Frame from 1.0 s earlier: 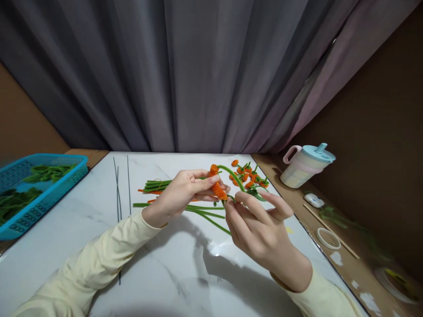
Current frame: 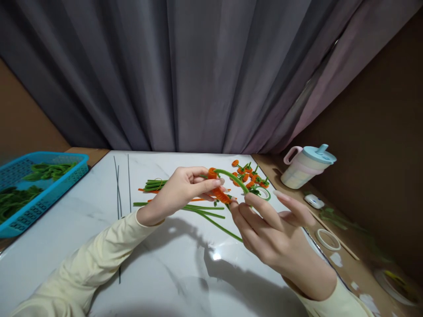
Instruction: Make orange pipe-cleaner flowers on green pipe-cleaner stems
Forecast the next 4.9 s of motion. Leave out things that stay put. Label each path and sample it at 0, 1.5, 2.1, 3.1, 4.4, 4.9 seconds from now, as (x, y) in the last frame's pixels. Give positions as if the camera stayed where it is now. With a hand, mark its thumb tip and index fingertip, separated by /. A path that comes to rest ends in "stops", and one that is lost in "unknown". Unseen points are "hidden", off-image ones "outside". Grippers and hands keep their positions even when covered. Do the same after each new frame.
orange pipe-cleaner flower on green stem: (217, 185) (220, 198) (214, 185) (223, 212) (193, 216) (201, 230)
left hand: (224, 181)/(224, 183) (217, 203)/(216, 194) (222, 185)/(217, 187) (225, 218)/(222, 204) (188, 212)/(196, 223) (195, 227)/(202, 229)
right hand: (247, 209)/(235, 213) (237, 203)/(235, 199) (240, 211)/(226, 205) (232, 208)/(219, 209) (243, 230)/(236, 234) (221, 244)/(214, 222)

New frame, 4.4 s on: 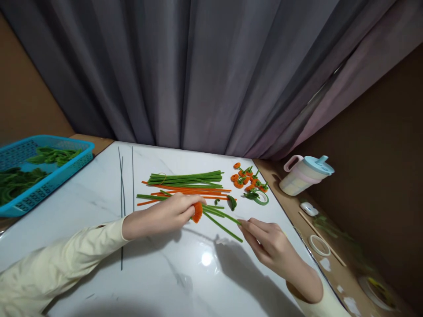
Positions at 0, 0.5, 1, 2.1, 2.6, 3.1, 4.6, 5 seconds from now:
orange pipe-cleaner flower on green stem: (198, 211) (204, 226) (202, 232) (200, 242) (209, 237) (212, 232) (207, 237) (210, 235)
left hand: (193, 207)/(200, 218) (199, 223)/(205, 225) (199, 230)/(200, 240) (200, 241)/(207, 242) (205, 244)/(212, 233) (208, 228)/(211, 224) (207, 235)/(211, 224) (208, 229)/(215, 220)
right hand: (244, 228)/(237, 232) (222, 240)/(217, 219) (226, 236)/(223, 251) (212, 246)/(206, 253) (221, 236)/(216, 244) (223, 232)/(216, 236) (201, 246)/(202, 229) (210, 239)/(206, 230)

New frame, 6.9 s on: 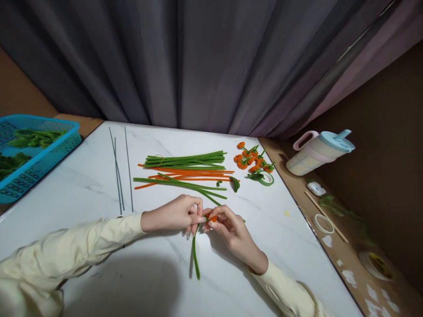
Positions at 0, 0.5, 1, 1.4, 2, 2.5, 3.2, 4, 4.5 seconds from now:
orange pipe-cleaner flower on green stem: (211, 219) (213, 210) (211, 208) (211, 211) (212, 217) (209, 215) (210, 219) stops
left hand: (208, 218)/(200, 220) (216, 219)/(209, 204) (214, 211)/(215, 206) (211, 211)/(215, 203) (208, 217)/(215, 221) (209, 215)/(209, 211) (212, 214)/(209, 209) (210, 215)/(208, 212) (212, 217)/(210, 215)
right hand: (211, 221)/(211, 221) (217, 213)/(214, 205) (216, 207)/(213, 211) (215, 209)/(213, 213) (213, 211)/(212, 220) (214, 212)/(212, 211) (219, 216)/(217, 213) (221, 217)/(215, 219) (220, 220)/(215, 221)

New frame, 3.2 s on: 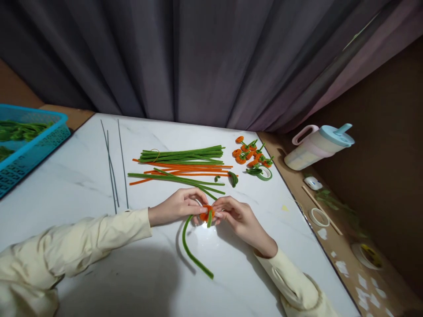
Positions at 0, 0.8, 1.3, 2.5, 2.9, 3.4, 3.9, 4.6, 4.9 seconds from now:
left hand: (210, 210)/(207, 204) (208, 211)/(206, 207) (210, 212)/(208, 211) (204, 215)/(205, 209) (207, 208)/(207, 206) (207, 202)/(205, 199) (210, 214)/(211, 209) (205, 206)/(207, 203) (207, 207)/(207, 209)
right hand: (217, 211)/(215, 208) (219, 212)/(212, 214) (218, 216)/(213, 217) (225, 217)/(215, 215) (228, 212)/(217, 212) (211, 215)/(209, 201) (213, 208)/(216, 211) (212, 207)/(212, 205) (212, 207)/(211, 207)

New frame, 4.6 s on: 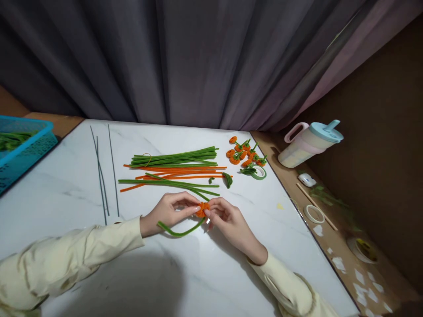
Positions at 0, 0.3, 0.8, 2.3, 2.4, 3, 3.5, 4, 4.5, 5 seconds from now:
orange pipe-cleaner flower on green stem: (202, 210) (203, 211) (204, 214) (203, 223) (203, 223) (204, 225) (204, 229) (203, 232) (203, 213) (203, 215)
left hand: (198, 210)/(200, 206) (200, 210)/(200, 212) (197, 211)/(201, 209) (195, 224)/(205, 219) (194, 224)/(204, 218) (197, 229)/(204, 222) (196, 231)/(204, 226) (195, 230)/(203, 229) (194, 213)/(197, 209) (194, 215)/(199, 212)
right hand: (205, 211)/(206, 209) (204, 210)/(204, 210) (207, 213)/(209, 206) (207, 221)/(207, 219) (207, 222)/(207, 219) (207, 221)/(207, 219) (206, 225)/(207, 222) (202, 229)/(207, 223) (209, 221)/(212, 213) (213, 219)/(211, 214)

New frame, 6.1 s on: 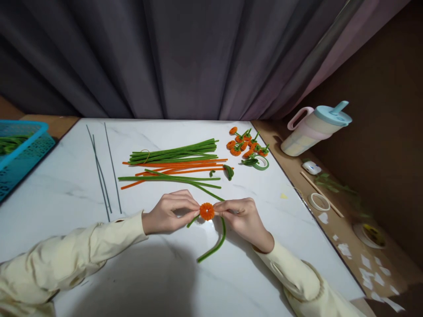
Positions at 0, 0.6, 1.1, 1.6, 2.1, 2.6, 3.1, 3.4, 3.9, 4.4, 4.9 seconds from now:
orange pipe-cleaner flower on green stem: (207, 211) (207, 210) (207, 204) (210, 203) (208, 206) (206, 198) (208, 202) (207, 201) (206, 217) (200, 220) (198, 220)
left hand: (199, 213)/(204, 214) (197, 213)/(203, 209) (199, 205)/(199, 208) (204, 203)/(206, 205) (203, 204)/(202, 209) (200, 196)/(198, 201) (203, 202)/(202, 209) (202, 203)/(203, 207) (206, 221)/(212, 207) (206, 225)/(205, 228) (205, 227)/(195, 232)
right hand: (217, 209)/(210, 215) (211, 209)/(213, 212) (213, 204)/(214, 194) (205, 210)/(204, 201) (211, 210)/(202, 206) (218, 206)/(214, 202) (209, 206)/(205, 218) (209, 204)/(207, 219) (209, 218)/(211, 227) (221, 218)/(209, 225) (217, 220)/(213, 227)

